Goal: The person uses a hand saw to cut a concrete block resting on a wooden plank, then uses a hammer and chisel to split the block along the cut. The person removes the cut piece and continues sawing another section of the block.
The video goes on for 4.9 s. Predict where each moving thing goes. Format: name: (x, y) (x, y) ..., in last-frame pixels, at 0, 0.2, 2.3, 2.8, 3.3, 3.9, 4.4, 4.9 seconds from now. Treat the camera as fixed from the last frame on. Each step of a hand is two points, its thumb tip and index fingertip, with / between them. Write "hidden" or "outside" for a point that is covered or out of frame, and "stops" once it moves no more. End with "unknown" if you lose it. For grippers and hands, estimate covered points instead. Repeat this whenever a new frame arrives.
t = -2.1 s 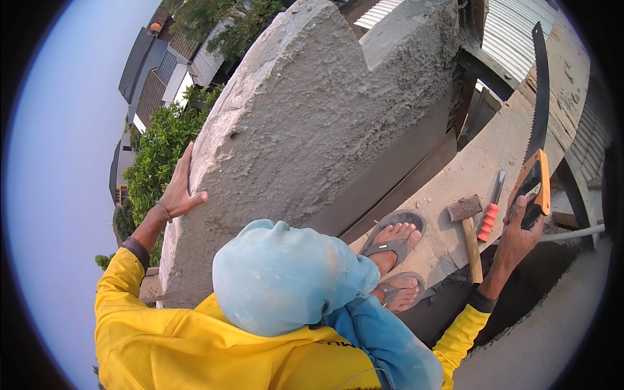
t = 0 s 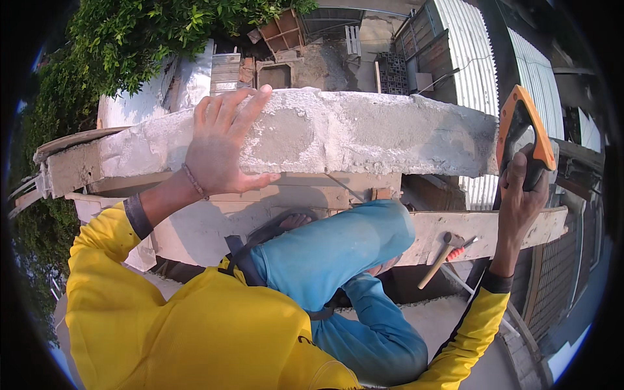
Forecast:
hand saw with orange handle: (517, 132) (512, 123) hidden hidden (468, 88) (477, 94) (501, 152) (386, 224)
left hand: (269, 173)/(267, 88) (275, 171)/(279, 92) (301, 132)/(337, 101) (302, 139)/(339, 101) (296, 114)/(316, 51) (291, 111)/(312, 49) (308, 138)/(315, 61) (312, 145)/(310, 59)
right hand: (518, 158)/(518, 154) (501, 144)/(507, 146) unknown

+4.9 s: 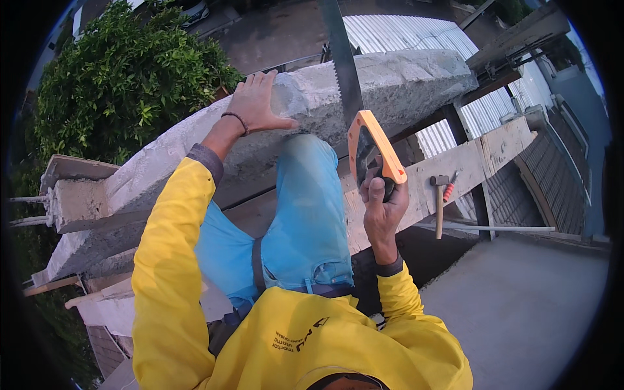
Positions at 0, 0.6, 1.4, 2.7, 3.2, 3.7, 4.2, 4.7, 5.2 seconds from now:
hand saw with orange handle: (355, 109) (333, 145) (320, 137) (336, 176) (328, 145) (328, 133) (310, 114) (310, 119) (296, 95)
right hand: (376, 179)/(377, 163) (358, 227)/(362, 212) (332, 206)/(339, 193) (363, 284)/(375, 269) (366, 239)/(378, 220) (363, 213)/(374, 198) (333, 176)/(340, 160) (327, 192)/(330, 176) (304, 169)/(308, 153)

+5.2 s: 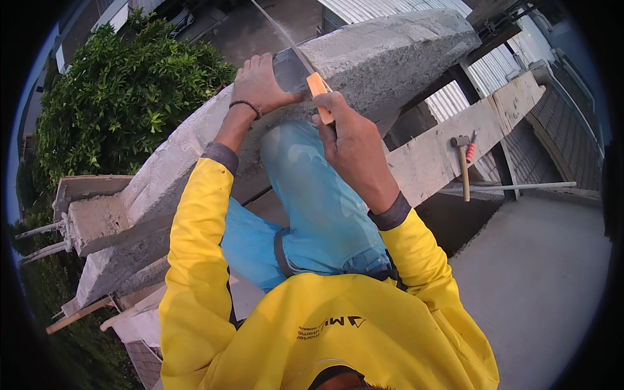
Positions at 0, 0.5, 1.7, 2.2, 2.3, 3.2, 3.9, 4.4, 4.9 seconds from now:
hand saw with orange handle: (307, 66) (308, 55) (320, 75) (303, 55) (333, 97) (316, 83) (363, 137) stops
right hand: (328, 140)/(330, 123) (329, 112)/(334, 96) (348, 118)/(352, 105) (322, 73)/(329, 62) (371, 144)/(376, 130) (349, 118)/(356, 102) (415, 226)/(423, 231) (426, 230)/(429, 234) (415, 215)/(421, 220)

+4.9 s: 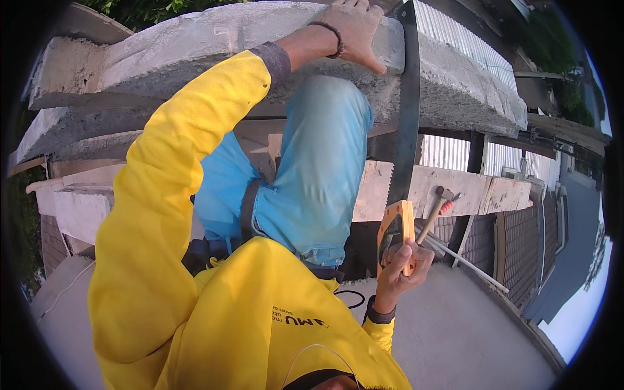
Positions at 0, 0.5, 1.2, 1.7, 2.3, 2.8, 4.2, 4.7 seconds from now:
hand saw with orange handle: (406, 146) (407, 134) (405, 152) (407, 161) (407, 152) (402, 164) (405, 66) (410, 61)
left hand: (377, 70)/(377, 15) (375, 67)/(374, 12) (369, 71)/(370, 14) (371, 68)/(375, 12) (366, 65)/(373, 11) (366, 66)/(370, 12) (367, 64)/(375, 8) (373, 67)/(375, 12)
right hand: (406, 245)/(404, 250) (411, 227)/(409, 233) (404, 248)/(401, 247) (403, 270)/(402, 270) (400, 225)/(403, 228) (398, 253)/(402, 253) (404, 107)/(406, 111) (420, 100)/(418, 111)

